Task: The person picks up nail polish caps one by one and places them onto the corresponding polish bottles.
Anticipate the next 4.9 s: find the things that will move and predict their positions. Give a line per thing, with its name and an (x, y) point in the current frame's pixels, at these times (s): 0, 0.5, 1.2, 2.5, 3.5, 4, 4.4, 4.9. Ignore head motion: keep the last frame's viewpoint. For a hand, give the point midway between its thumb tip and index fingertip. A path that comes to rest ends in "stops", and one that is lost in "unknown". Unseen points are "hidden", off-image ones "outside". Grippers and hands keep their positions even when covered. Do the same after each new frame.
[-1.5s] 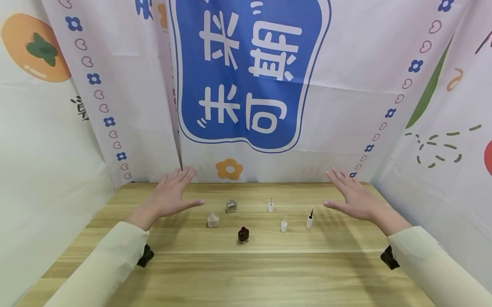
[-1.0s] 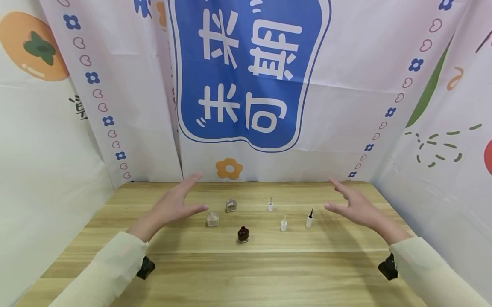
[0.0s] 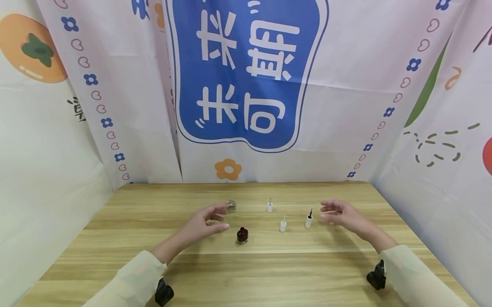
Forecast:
dark red nail polish bottle: (242, 235) (242, 235) (242, 235) (242, 234) (243, 226) (245, 223) (248, 223) (251, 223)
white cap with dark red brush: (309, 222) (309, 222) (309, 222) (309, 221) (310, 211) (301, 207) (292, 210) (283, 214)
left hand: (222, 216) (230, 228) (235, 235) (237, 233) (237, 225) (240, 221) (242, 221) (245, 222)
right hand: (314, 209) (307, 215) (302, 219) (301, 220) (302, 210) (294, 207) (285, 210) (274, 214)

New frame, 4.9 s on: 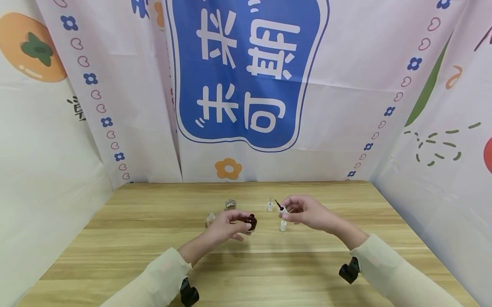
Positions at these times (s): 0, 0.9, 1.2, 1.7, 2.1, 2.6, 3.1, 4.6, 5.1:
white cap with dark red brush: (284, 213) (279, 210) (278, 211) (275, 211) (272, 210) (270, 208) (267, 209) stops
left hand: (245, 221) (247, 219) (248, 220) (249, 222) (250, 223) (253, 223) stops
right hand: (275, 213) (267, 213) (265, 214) (263, 215) (261, 214) (259, 212) (256, 213) stops

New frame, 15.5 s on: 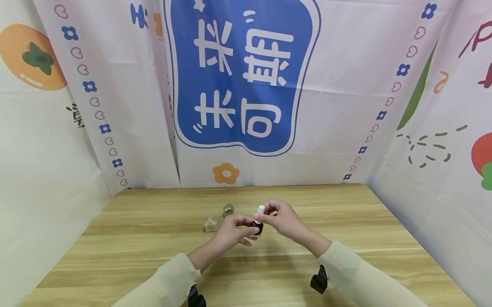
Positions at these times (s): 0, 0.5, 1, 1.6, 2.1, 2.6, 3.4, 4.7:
dark red nail polish bottle: (258, 229) (257, 226) (255, 224) (253, 223) (251, 223) (251, 225) (250, 230) (249, 233)
white cap with dark red brush: (260, 213) (259, 212) (258, 210) (255, 210) (253, 210) (252, 212) (250, 218) (248, 220)
left hand: (252, 226) (252, 224) (250, 221) (247, 220) (245, 219) (245, 222) (244, 226) (242, 229)
right hand: (252, 215) (251, 214) (250, 214) (247, 213) (245, 213) (245, 215) (242, 221) (240, 222)

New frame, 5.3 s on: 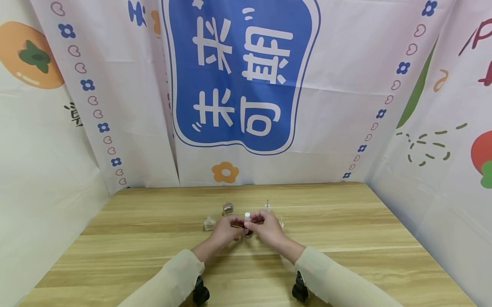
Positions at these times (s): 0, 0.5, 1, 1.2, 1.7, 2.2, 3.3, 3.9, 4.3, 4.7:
left hand: (241, 227) (239, 222) (233, 215) (229, 210) (208, 202) (198, 208) (203, 223) stops
right hand: (241, 220) (246, 214) (263, 202) (271, 200) (281, 205) (279, 216) (272, 228) stops

